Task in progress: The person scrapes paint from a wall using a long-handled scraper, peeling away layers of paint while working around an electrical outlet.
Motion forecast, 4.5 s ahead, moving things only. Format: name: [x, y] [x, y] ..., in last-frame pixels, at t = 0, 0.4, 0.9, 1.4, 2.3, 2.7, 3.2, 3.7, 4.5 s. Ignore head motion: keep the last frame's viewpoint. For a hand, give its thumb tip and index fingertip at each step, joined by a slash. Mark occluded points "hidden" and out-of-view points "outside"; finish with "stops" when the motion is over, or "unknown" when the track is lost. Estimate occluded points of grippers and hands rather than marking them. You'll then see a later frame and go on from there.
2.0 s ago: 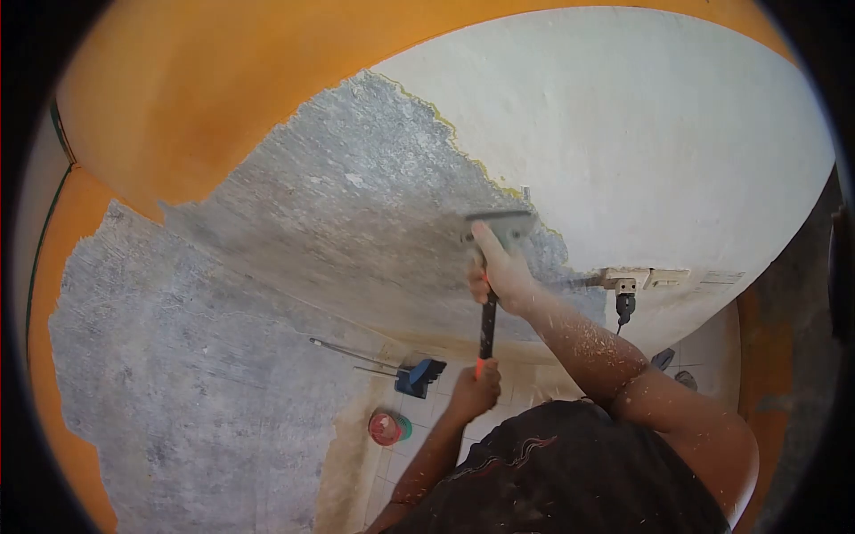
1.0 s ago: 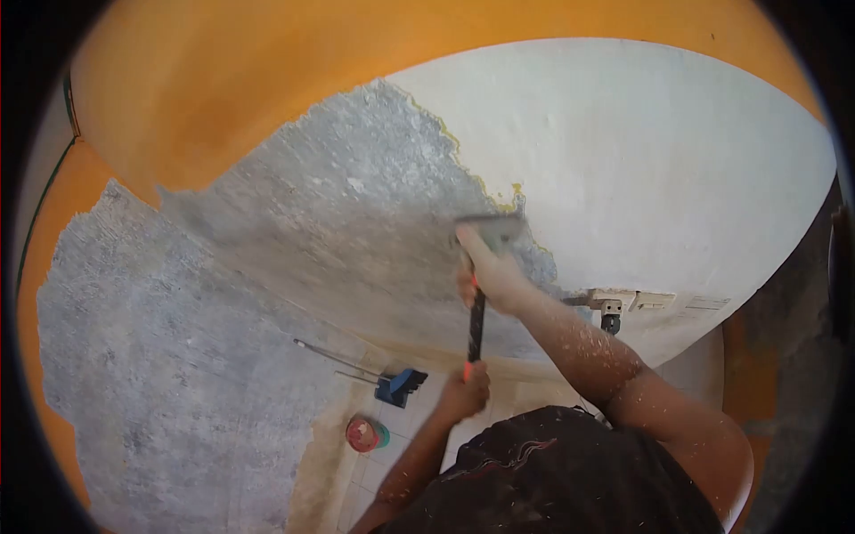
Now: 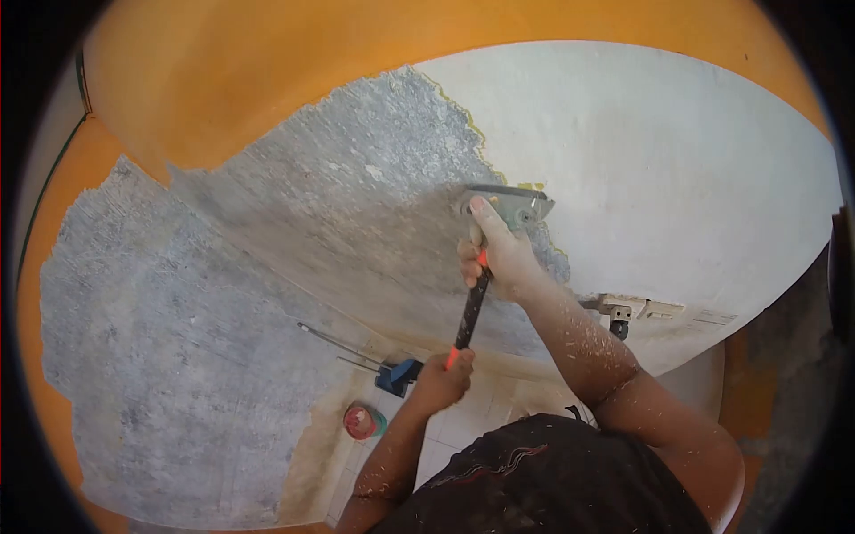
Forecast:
long-handled paint scraper with black and orange handle: [481, 278] [486, 257] [489, 278] [488, 299] [492, 303] [484, 293] [496, 300] [509, 311] [503, 290]
left hand: [469, 348]/[464, 378] [471, 335]/[467, 365] [482, 348]/[481, 373] [488, 367]/[485, 395] [498, 368]/[493, 389] [486, 365]/[486, 380] [499, 361]/[496, 384] [506, 371]/[497, 369] [500, 349]/[511, 378]
right hand: [475, 202]/[482, 242] [476, 178]/[484, 223] [476, 202]/[489, 245] [469, 238]/[483, 272] [467, 236]/[480, 269] [468, 228]/[479, 260] [472, 237]/[486, 266] [477, 290]/[489, 276] [501, 207]/[482, 247]

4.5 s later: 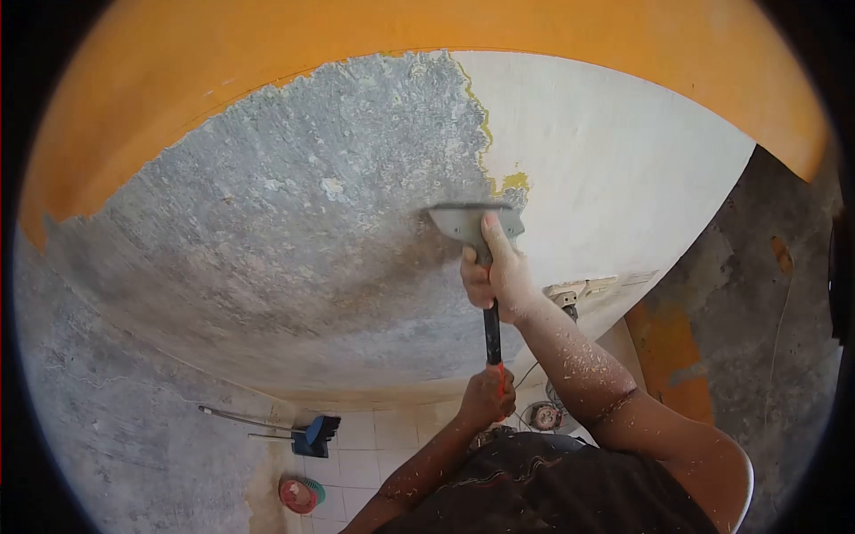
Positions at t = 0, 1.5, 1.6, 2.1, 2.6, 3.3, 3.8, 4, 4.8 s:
long-handled paint scraper with black and orange handle: [490, 302] [483, 305] [483, 303] [486, 288] [489, 313] [480, 301] [472, 303] [473, 294] [482, 317]
left hand: [492, 363]/[507, 386] [489, 365]/[502, 395] [492, 362]/[503, 392] [488, 352]/[498, 386] [493, 368]/[506, 401] [482, 362]/[494, 395] [485, 364]/[491, 395] [464, 357]/[488, 395] [482, 372]/[500, 408]
right hand: [490, 215]/[471, 260] [482, 203]/[470, 259] [482, 195]/[470, 252] [494, 162]/[474, 222] [491, 193]/[476, 251] [488, 172]/[471, 234] [465, 179]/[451, 237] [475, 141]/[459, 205] [482, 190]/[467, 245]

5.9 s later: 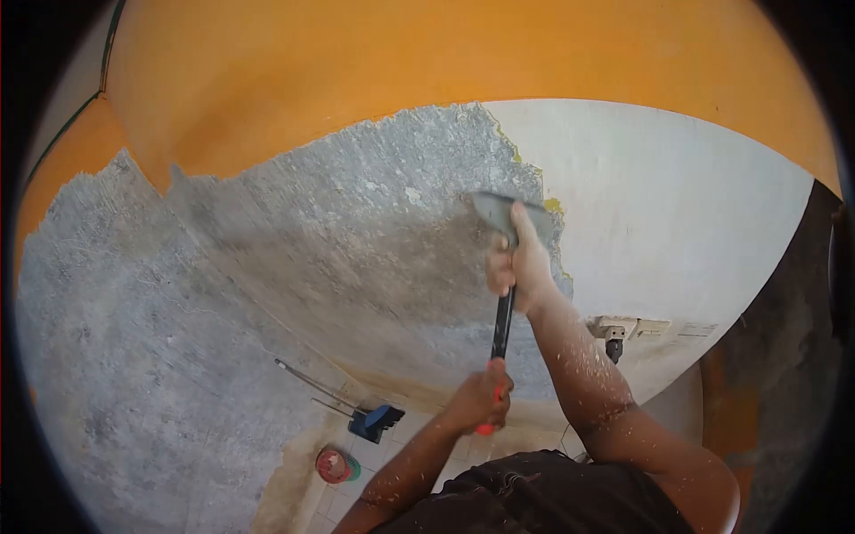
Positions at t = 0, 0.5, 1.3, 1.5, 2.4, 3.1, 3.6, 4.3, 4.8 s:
long-handled paint scraper with black and orange handle: [506, 303] [507, 288] [501, 260] [495, 270] [503, 267] [515, 295] [506, 280] [491, 280] [518, 366]
left hand: [496, 357]/[500, 395] [494, 346]/[505, 387] [497, 329]/[503, 376] [473, 337]/[493, 384] [489, 336]/[503, 386] [502, 354]/[517, 400] [493, 342]/[508, 389] [476, 345]/[488, 389] [510, 424]/[502, 423]
right hand: [523, 203]/[510, 245] [508, 191]/[500, 232] [492, 163]/[488, 201] [486, 173]/[484, 206] [488, 177]/[490, 207] [500, 208]/[500, 236] [488, 194]/[493, 224] [484, 189]/[485, 220] [523, 310]/[517, 328]

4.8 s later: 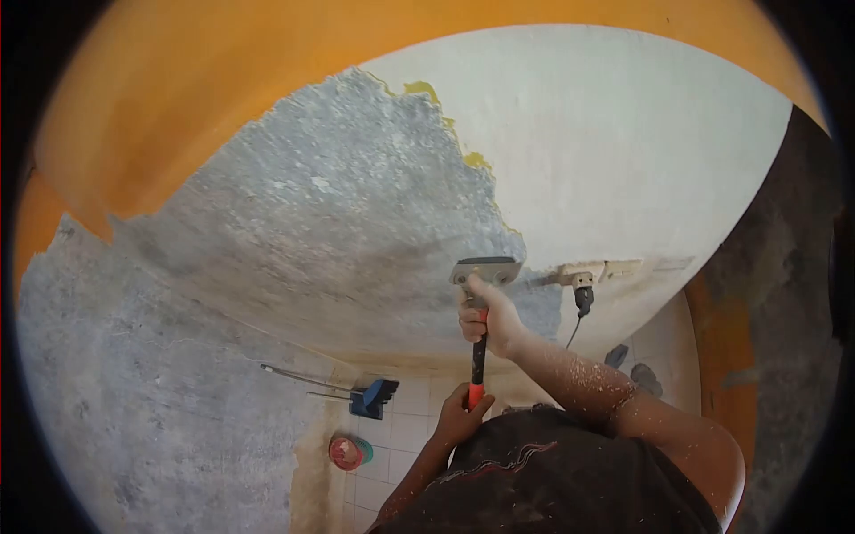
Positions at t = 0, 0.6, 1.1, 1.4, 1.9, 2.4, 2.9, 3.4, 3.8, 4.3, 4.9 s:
long-handled paint scraper with black and orange handle: [480, 336] [517, 354] [529, 336] [531, 335] [529, 330] [534, 342] [524, 331] [507, 355] [513, 335] [511, 336] [517, 331]
left hand: [486, 395]/[479, 393] [518, 396]/[513, 407] [534, 377]/[532, 389] [536, 375]/[532, 387] [536, 373]/[529, 388] [543, 379]/[535, 392] [531, 369]/[524, 383] [511, 401]/[506, 402] [514, 376]/[515, 388] stops
right hand: [469, 281]/[467, 300] [532, 299]/[516, 318] [536, 277]/[528, 298] [535, 276]/[527, 299] [533, 272]/[522, 292] [537, 286]/[523, 299] [527, 277]/[515, 295] [491, 327]/[501, 311] [526, 284]/[509, 313] [521, 288]/[509, 317] [528, 286]/[517, 316]

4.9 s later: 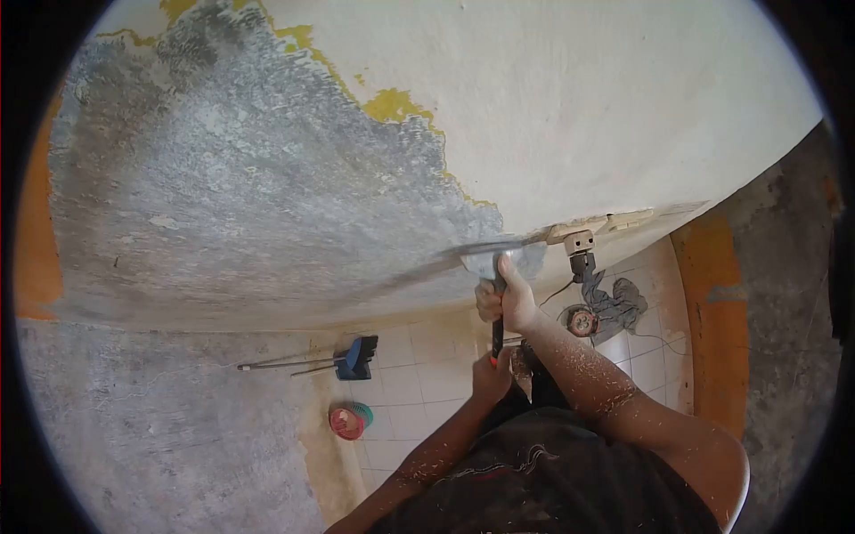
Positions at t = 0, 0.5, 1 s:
right hand: [508, 257]/[498, 297] [512, 255]/[503, 293] [518, 240]/[508, 282]

